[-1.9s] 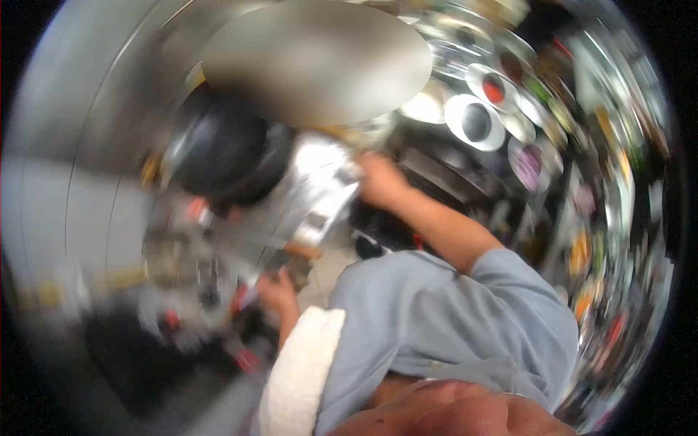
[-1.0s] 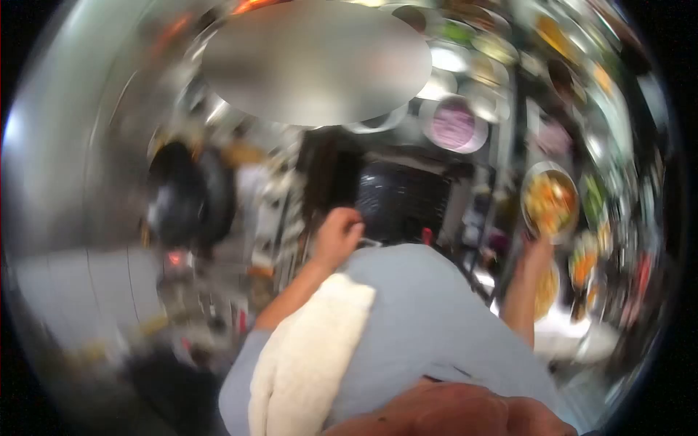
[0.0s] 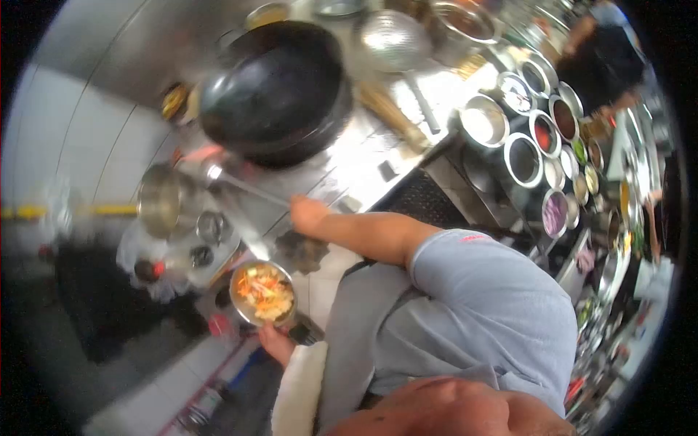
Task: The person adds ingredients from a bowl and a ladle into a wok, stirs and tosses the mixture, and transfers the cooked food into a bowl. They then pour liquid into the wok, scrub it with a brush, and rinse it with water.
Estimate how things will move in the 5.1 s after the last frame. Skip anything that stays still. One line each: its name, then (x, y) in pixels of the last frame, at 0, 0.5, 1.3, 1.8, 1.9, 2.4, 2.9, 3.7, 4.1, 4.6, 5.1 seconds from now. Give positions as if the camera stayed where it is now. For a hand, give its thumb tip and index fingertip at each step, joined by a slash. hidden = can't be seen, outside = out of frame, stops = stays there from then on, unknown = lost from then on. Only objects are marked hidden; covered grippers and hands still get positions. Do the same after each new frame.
steel ingredient bowl: (263, 293) (409, 181) (583, 119) (593, 105) (593, 106) (590, 104) (584, 101) (570, 101) (497, 67) (272, 116) (244, 74)
steel ladle with wooden handle: (260, 194) (584, 139) (612, 154) (618, 146) (617, 147) (616, 142) (625, 148) (633, 129) (589, 88) (399, 64) (360, 59)
left hand: (275, 318)/(267, 314) (331, 219)/(331, 213) (498, 134)/(494, 128) (517, 117)/(516, 120) (519, 118)/(518, 120) (521, 120)/(517, 119) (527, 111)/(523, 111) (550, 106)/(549, 106) (471, 81)/(469, 84) (261, 155)/(263, 152) (240, 105)/(236, 105)
right hand: (299, 211)/(300, 204) (551, 177)/(552, 166) (599, 183)/(596, 183) (612, 176)/(609, 178) (611, 176)/(606, 176) (611, 169)/(610, 172) (624, 175)/(616, 174) (649, 175)/(635, 167) (625, 137)/(604, 129) (437, 82)/(434, 87) (423, 98)/(404, 74)

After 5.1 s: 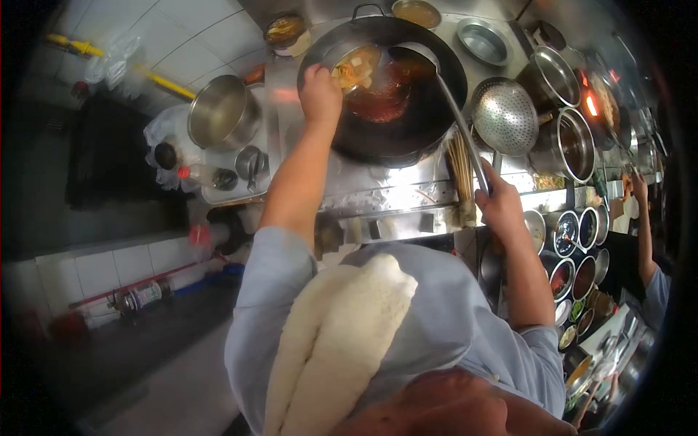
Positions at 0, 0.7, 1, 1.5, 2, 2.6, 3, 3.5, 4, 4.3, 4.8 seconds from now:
steel ingredient bowl: (356, 68) (368, 44) (335, 43) (554, 305) (500, 407) stops
steel ladle with wooden handle: (460, 122) (467, 127) (440, 116) (465, 200) (465, 200) (465, 200) (427, 163) (432, 140) (505, 52) (507, 66) (506, 68)
dark folded rag: (329, 232) (329, 232) (329, 232) hidden hidden hidden (315, 238) (319, 229) (328, 260) (344, 275) (349, 236)
left hand: (331, 74)/(327, 72) (344, 52)/(340, 51) (313, 62)/(312, 63) (531, 285)/(526, 279) (505, 392)/(507, 383) (468, 355)/(473, 345) (312, 248)/(299, 243) (314, 226)/(303, 218) (322, 255)/(314, 243) (339, 267)/(330, 259) (342, 233)/(340, 224)
right hand: (482, 191)/(484, 158) (498, 207)/(499, 164) (465, 173)/(463, 142) (537, 327)/(534, 320) (485, 406)/(486, 401) (492, 371)/(492, 358) (435, 241)/(451, 202) (447, 191)/(455, 178) (508, 75)/(509, 74) (510, 60)/(510, 65) (513, 99)/(514, 96)

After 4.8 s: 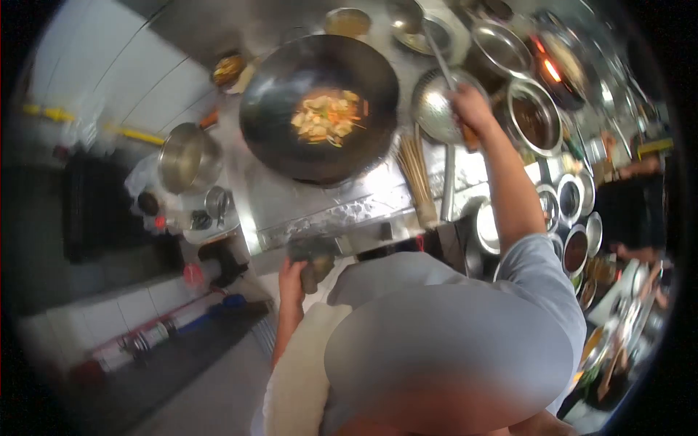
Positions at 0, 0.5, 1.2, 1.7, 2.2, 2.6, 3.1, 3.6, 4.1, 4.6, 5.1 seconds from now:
steel ladle with wooden handle: (441, 63) (517, 261) (512, 291) (513, 292) (514, 290) (515, 289) (522, 293) (538, 296) (466, 191) (362, 139) (357, 136)
dark folded rag: (312, 259) (310, 260) (333, 274) (333, 274) (333, 274) (333, 274) (333, 274) (333, 274) (302, 259) (293, 262) (326, 192)
left hand: (303, 258)/(302, 249) (307, 254)/(295, 246) (484, 231)/(484, 227) (487, 229)/(487, 223) (487, 227)/(488, 222) (488, 227)/(488, 224) (484, 228)/(479, 230) (478, 237)/(471, 237) (304, 254)/(284, 253) (285, 251)/(285, 242) (310, 181)/(325, 176)
right hand: (450, 94)/(452, 90) (498, 319)/(505, 299) (502, 336)/(518, 311) (505, 336)/(518, 312) (505, 336)/(519, 311) (505, 334)/(519, 310) (519, 334)/(518, 315) (535, 343)/(531, 328) (486, 252)/(474, 224) (382, 180)/(376, 151) (384, 184)/(378, 151)

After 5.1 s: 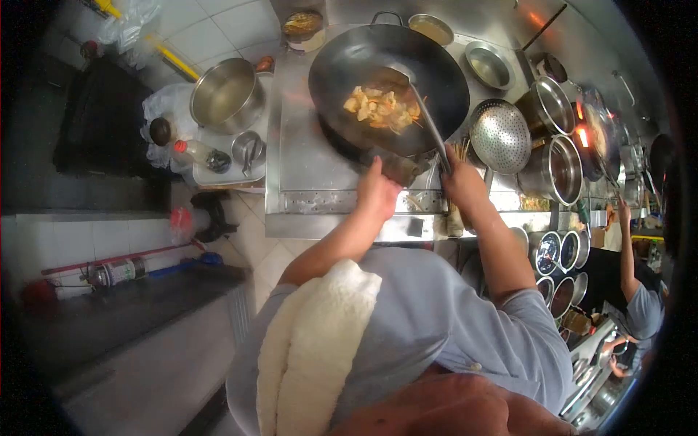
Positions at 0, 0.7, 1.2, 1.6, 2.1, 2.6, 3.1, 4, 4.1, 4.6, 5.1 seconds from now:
steel ladle with wooden handle: (432, 130) (489, 156) (572, 222) (547, 178) (470, 193) (456, 188) (457, 169) (441, 163) (445, 156) (437, 154) (465, 171)
black wok: (388, 93) (396, 95) (393, 95) (390, 95) (387, 111) (389, 112) (390, 107) (386, 107) (384, 121) (388, 122) (389, 98)
dark folded rag: (398, 167) (408, 172) (405, 174) (406, 171) (404, 205) (394, 204) (394, 200) (395, 207) (386, 239) (387, 240) (396, 179)
left hand: (377, 153)/(390, 154) (397, 150)/(397, 150) (389, 146)/(397, 146) (392, 143)/(399, 144) (394, 174)/(398, 175) (384, 179)/(390, 182) (384, 179)/(391, 180) (389, 182)/(395, 183) (385, 205)/(393, 206) (389, 210)/(393, 207) (390, 153)/(392, 158)
right hand: (449, 178)/(449, 149) (488, 216)/(498, 196) (575, 250)/(575, 241) (558, 250)/(559, 217) (516, 256)/(506, 216) (496, 245)/(489, 207) (479, 246)/(484, 211) (468, 220)/(467, 187) (471, 223)/(473, 188) (463, 221)/(466, 185) (484, 243)/(489, 211)

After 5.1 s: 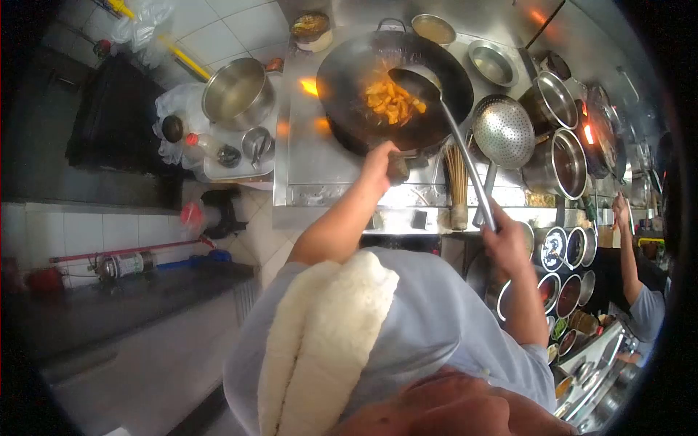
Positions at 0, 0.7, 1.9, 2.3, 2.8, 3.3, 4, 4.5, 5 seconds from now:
steel ladle with wooden handle: (467, 158) (469, 171) (445, 159) (454, 163) (467, 161) (453, 146) (445, 151) (444, 150) (469, 163)
black wok: (394, 93) (392, 108) (393, 95) (389, 97) (393, 96) (386, 115) (388, 105) stops
dark folded rag: (399, 167) (394, 200) (396, 173) (391, 183) (396, 173) (385, 223) (393, 195) stops
left hand: (394, 144)/(396, 149) (388, 181)/(393, 181) (389, 154)/(396, 161) (385, 161)/(393, 164) (392, 155)/(393, 158) (382, 193)/(390, 192) (387, 179)/(394, 177) (384, 170)/(390, 175) (387, 163)/(392, 165)
right hand: (487, 229)/(491, 197) (498, 241)/(497, 204) (485, 212)/(479, 178) (472, 231)/(477, 202) (510, 222)/(504, 189) (491, 209)/(489, 175) (485, 205)/(480, 173) (482, 205)/(477, 174) (480, 237)/(487, 214)

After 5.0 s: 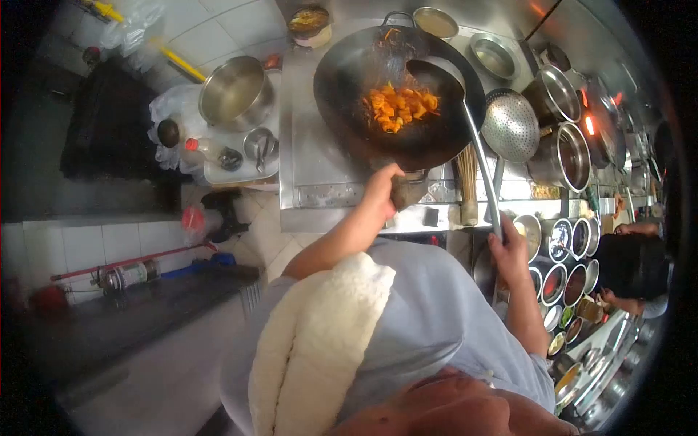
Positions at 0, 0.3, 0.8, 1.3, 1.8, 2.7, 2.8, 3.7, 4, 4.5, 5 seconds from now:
steel ladle with wooden handle: (482, 161) (480, 191) (479, 175) (467, 180) (439, 266) (419, 404) (412, 399) (347, 400) (350, 397) (349, 401) (358, 424)
black wok: (398, 99) (401, 111) (396, 110) (392, 114) (410, 164) (426, 352) (432, 346) (394, 362) (381, 347) (386, 328) (389, 348)
dark folded rag: (407, 191) (400, 206) (396, 211) (399, 224) (314, 228) (337, 368) (331, 367) (294, 350) (288, 338) (287, 321) (300, 336)
left hand: (403, 164)/(406, 166) (401, 174)/(402, 177) (394, 197)/(398, 194) (390, 201)/(402, 196) (329, 229)/(333, 218) (353, 363)/(356, 363) (350, 361)/(350, 361) (303, 350)/(309, 349) (305, 336)/(308, 337) (309, 318)/(310, 324) (319, 338)/(319, 339)
right hand: (495, 235)/(500, 212) (524, 247)/(521, 214) (517, 238)/(513, 206) (479, 239)/(486, 217) (405, 320)/(414, 314) (376, 416)/(401, 412) (376, 411)/(396, 402) (330, 414)/(331, 411) (327, 416)/(333, 401) (324, 415)/(330, 405) (329, 435)/(338, 420)

